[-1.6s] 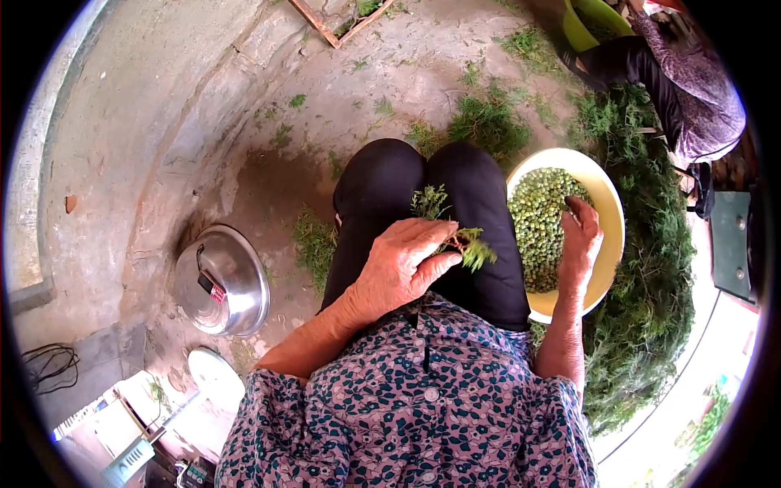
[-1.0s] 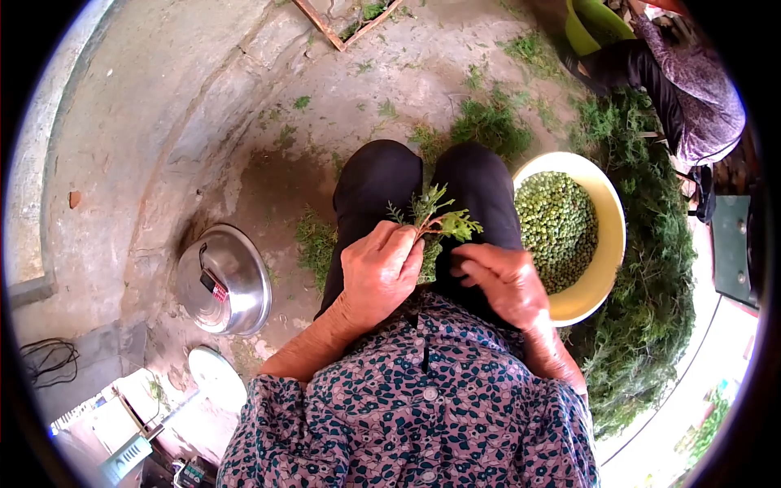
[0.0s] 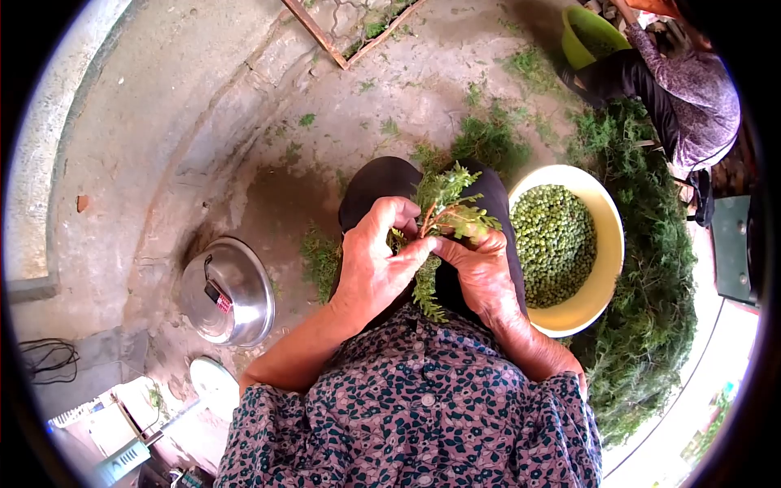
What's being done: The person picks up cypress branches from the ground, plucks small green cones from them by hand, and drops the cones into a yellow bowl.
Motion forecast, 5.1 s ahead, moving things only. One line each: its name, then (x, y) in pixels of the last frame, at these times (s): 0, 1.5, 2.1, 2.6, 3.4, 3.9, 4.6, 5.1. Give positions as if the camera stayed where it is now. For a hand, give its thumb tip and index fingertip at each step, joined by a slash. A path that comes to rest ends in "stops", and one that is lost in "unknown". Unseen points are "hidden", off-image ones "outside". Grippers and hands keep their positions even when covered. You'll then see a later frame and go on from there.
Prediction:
green cypress branch: (434, 222) (400, 221) (408, 221) (406, 225) (402, 221) (403, 220) (409, 221) (410, 227)
left hand: (428, 241)/(417, 218) (400, 230)/(398, 202) (411, 224)/(411, 215) (412, 225)/(413, 221) (394, 217)/(393, 212) (408, 220)/(410, 218) (418, 227)/(422, 229) (421, 227)/(426, 233)
right hand: (435, 242)/(433, 219) (469, 205)/(461, 198) (429, 219)/(428, 204) (443, 207)/(438, 210) (425, 224)/(421, 217) (426, 219)/(423, 212) (440, 225)/(432, 204) (436, 225)/(431, 215)

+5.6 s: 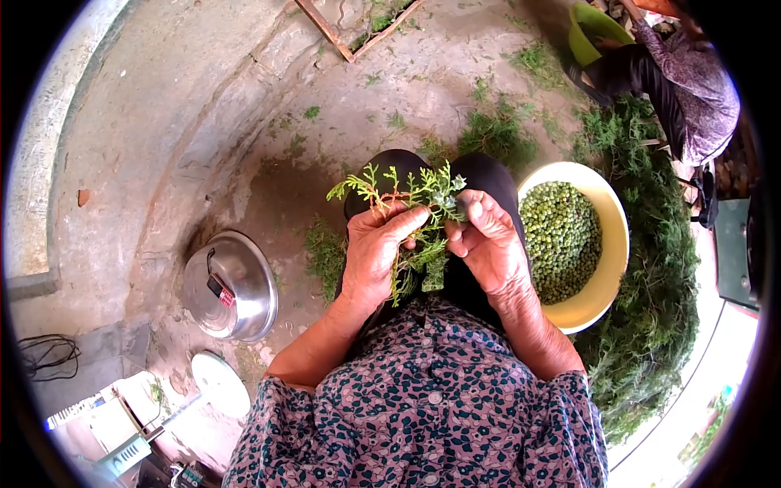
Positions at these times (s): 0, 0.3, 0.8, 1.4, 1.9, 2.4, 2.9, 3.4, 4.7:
green cypress branch: (416, 213) (421, 212) (430, 211) (430, 214) (432, 224) (434, 223) (433, 224) (422, 226) (421, 228)
left hand: (419, 213)/(423, 209) (427, 215)/(430, 209) (444, 206)/(444, 208) (436, 217)/(435, 215) (440, 223)/(436, 221) (440, 226)/(437, 227) (434, 223)/(430, 226) (431, 221)/(427, 217) (430, 223)/(427, 220)
right hand: (473, 204)/(466, 200) (463, 201)/(460, 199) (461, 204)/(461, 199) (478, 207)/(466, 200) (458, 217)/(458, 203) (458, 217)/(457, 206) (458, 217)/(458, 207) (504, 201)/(506, 189) (482, 199)/(471, 189)

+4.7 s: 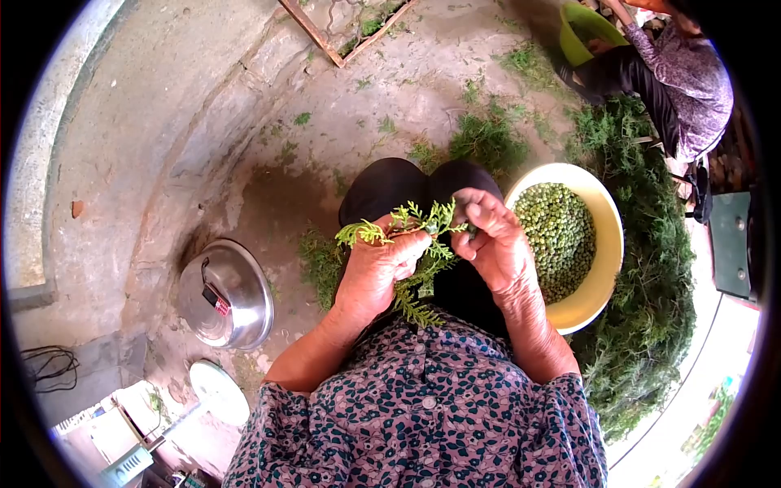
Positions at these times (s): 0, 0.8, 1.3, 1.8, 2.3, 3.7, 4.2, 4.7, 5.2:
green cypress branch: (412, 238) (416, 237) (420, 237) (418, 246) (381, 238) (392, 231) (382, 244) stops
left hand: (421, 233)/(419, 230) (428, 228)/(422, 228) (431, 233)/(425, 235) (438, 239)/(426, 239) (369, 206)/(373, 208) (393, 259)/(383, 243) (370, 243)/(369, 239) (376, 244)/(375, 250) (381, 244)/(376, 247)
right hand: (474, 207)/(463, 197) (551, 220)/(557, 204) (443, 238)/(449, 217) (443, 234)/(448, 222) (563, 221)/(565, 210) (433, 219)/(432, 212) (414, 225)/(410, 217) (384, 249)/(392, 241) (408, 234)/(411, 229)

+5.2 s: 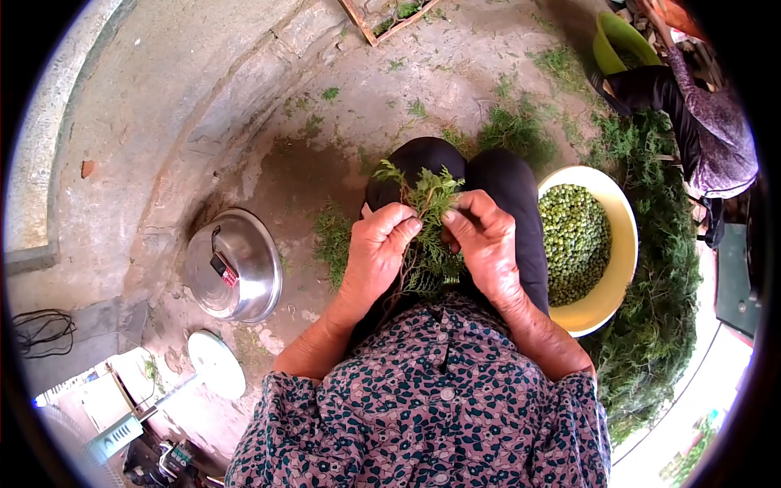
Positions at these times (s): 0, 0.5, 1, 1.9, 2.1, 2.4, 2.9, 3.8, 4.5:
green cypress branch: (426, 222) (427, 221) (434, 222) (435, 224) (438, 225) (437, 223) (451, 222) (446, 232) (438, 232)
left hand: (420, 223)/(414, 225) (427, 223)/(423, 224) (431, 222)/(431, 229) (427, 225)/(430, 234) (432, 229)/(432, 237) (432, 217)/(434, 224) (451, 219)/(458, 206) (459, 228)/(460, 225) (444, 219)/(447, 214)
right hand: (448, 216)/(452, 211) (451, 205)/(441, 189) (452, 213)/(447, 193) (449, 221)/(441, 208) (453, 222)/(455, 211) (551, 208)/(553, 196) (561, 210)/(563, 191) (481, 219)/(471, 208) (484, 210)/(473, 203)

